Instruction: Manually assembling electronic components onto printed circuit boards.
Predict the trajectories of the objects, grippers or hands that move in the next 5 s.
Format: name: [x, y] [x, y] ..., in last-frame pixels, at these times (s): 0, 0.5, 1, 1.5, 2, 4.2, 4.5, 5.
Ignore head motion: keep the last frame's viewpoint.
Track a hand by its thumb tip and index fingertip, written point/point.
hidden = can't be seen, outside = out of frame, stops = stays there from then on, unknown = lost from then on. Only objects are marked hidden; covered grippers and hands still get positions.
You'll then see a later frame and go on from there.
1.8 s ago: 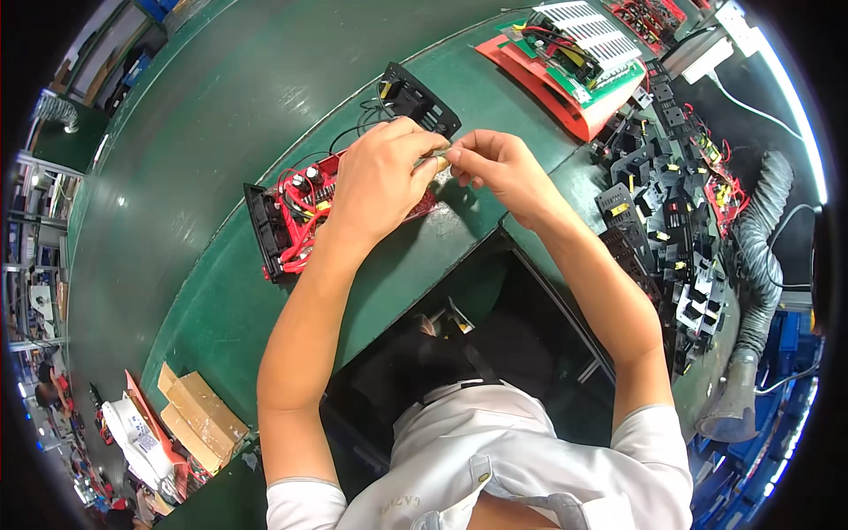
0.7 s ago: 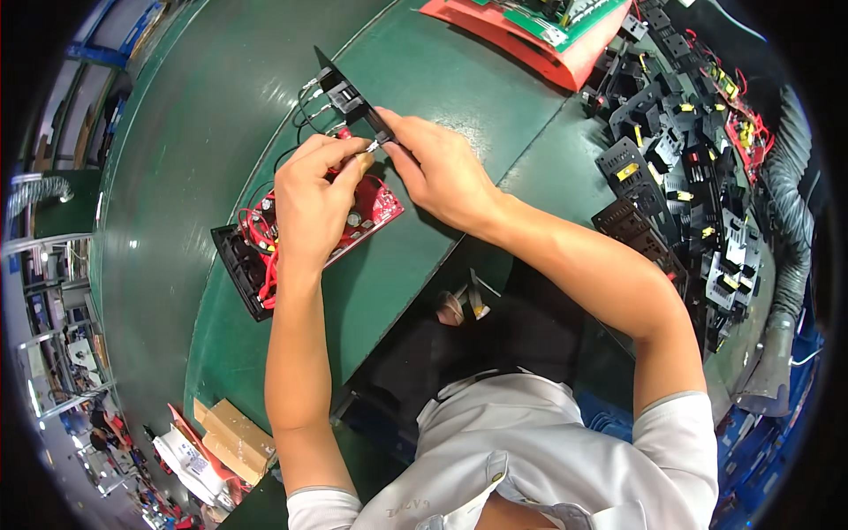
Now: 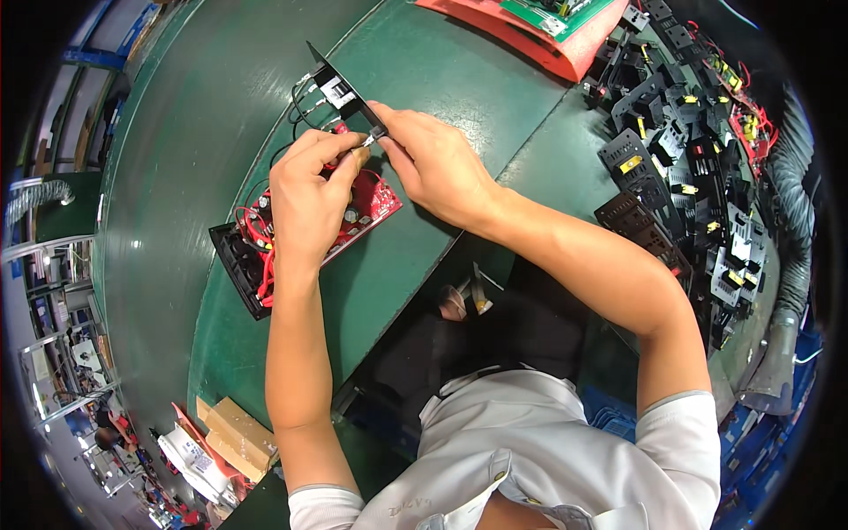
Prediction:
black socket end panel: [344, 91] [343, 90] [342, 90] [348, 99] [346, 96] [332, 102] [336, 106] [338, 105]
left hand: [358, 152]/[358, 136] [358, 152]/[357, 136] [359, 153]/[355, 138] [342, 153]/[336, 134] [257, 257]/[212, 225] [270, 266]/[240, 232] [270, 266]/[239, 233] [203, 286]/[169, 265]
right hand: [385, 140]/[371, 101] [385, 140]/[370, 100] [387, 142]/[371, 102] [390, 137]/[380, 100] [401, 128]/[394, 94] [409, 120]/[406, 94] [405, 125]/[402, 102] [404, 127]/[401, 104]

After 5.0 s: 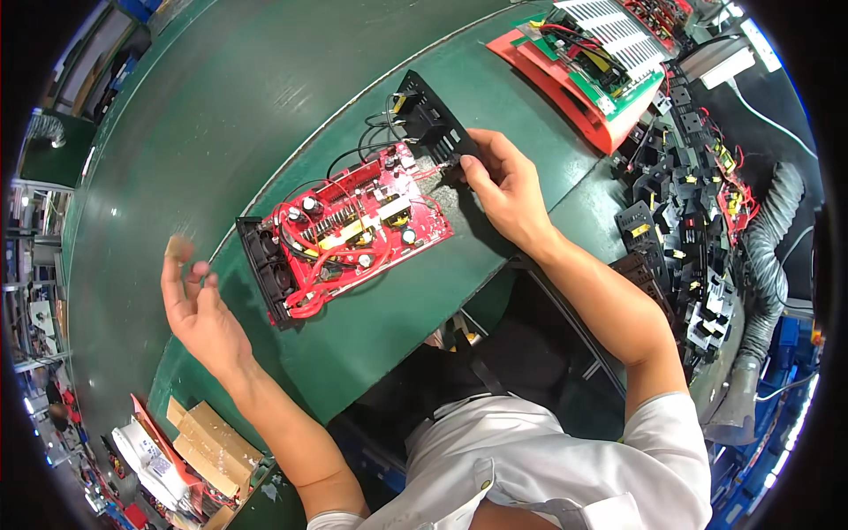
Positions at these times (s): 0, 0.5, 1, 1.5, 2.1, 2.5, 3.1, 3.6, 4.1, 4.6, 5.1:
red circuit board assembly with fan end plate: [351, 232] [351, 232] [357, 227] [377, 208] [347, 224] [358, 204] [355, 212] stops
black socket end panel: [433, 122] [435, 121] [432, 122] [440, 128] [413, 108] stops
thin red wire with white connector: hidden hidden hidden hidden hidden hidden hidden [257, 133] [278, 124] [285, 99] [304, 158]
left hand: [208, 274]/[173, 240] [219, 272]/[194, 235] [295, 265]/[236, 219] [312, 250]/[249, 206] [279, 259]/[237, 217] [286, 211]/[247, 176] [308, 174]/[355, 135] [259, 127]/[267, 109] [273, 114]/[273, 139] [275, 121]/[275, 92] [302, 174]/[307, 168]
right hand: [464, 160]/[462, 138] [464, 159]/[463, 137] [471, 153]/[469, 131] [496, 136]/[494, 114] [544, 351]/[557, 331] [557, 364]/[545, 367] [557, 366]/[546, 369] [560, 351]/[554, 352] [560, 417]/[557, 396] [360, 175]/[355, 169] [341, 177]/[345, 182]

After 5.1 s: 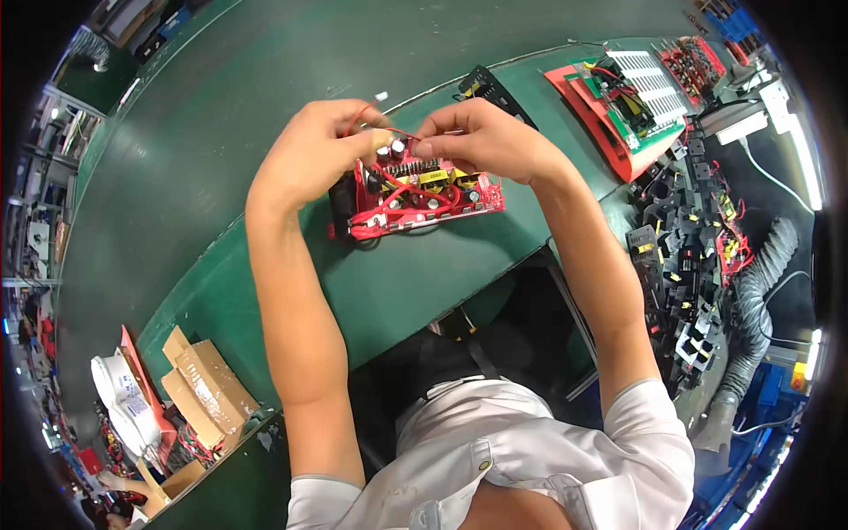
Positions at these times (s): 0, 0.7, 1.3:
thin red wire with white connector: [387, 125] [408, 118] [414, 120]
left hand: [386, 137]/[386, 134] [401, 144]/[397, 118] [412, 135]/[406, 104]
right hand: [418, 149]/[416, 157] [418, 118]/[412, 121] [425, 115]/[423, 123]

